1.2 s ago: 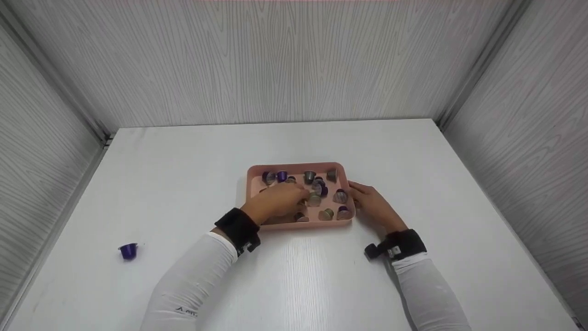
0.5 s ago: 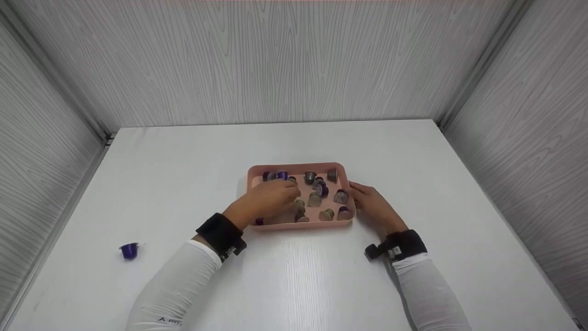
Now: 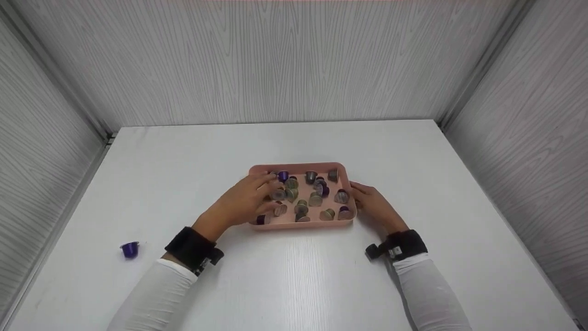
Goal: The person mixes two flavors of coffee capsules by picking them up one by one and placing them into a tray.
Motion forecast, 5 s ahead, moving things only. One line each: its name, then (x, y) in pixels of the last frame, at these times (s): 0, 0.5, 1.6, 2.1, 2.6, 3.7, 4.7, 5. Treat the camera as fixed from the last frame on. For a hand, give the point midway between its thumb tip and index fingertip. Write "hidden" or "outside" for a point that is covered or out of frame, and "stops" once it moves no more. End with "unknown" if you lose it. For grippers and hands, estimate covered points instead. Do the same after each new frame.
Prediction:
purple coffee capsule: (130, 249) (130, 249) (130, 249) (130, 249) (130, 247) (154, 220) (215, 189) (230, 184)
left hand: (276, 191) (245, 189) (168, 211) (149, 230) (138, 241) (158, 215) (215, 184) (232, 179)

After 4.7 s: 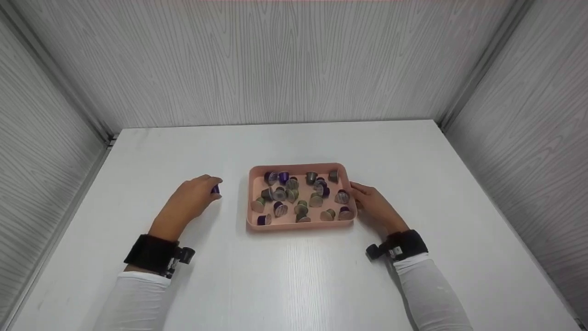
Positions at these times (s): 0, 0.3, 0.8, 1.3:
purple coffee capsule: (215, 189) (230, 184) (257, 178) (262, 179)
left hand: (216, 185) (232, 180) (261, 175) (267, 175)

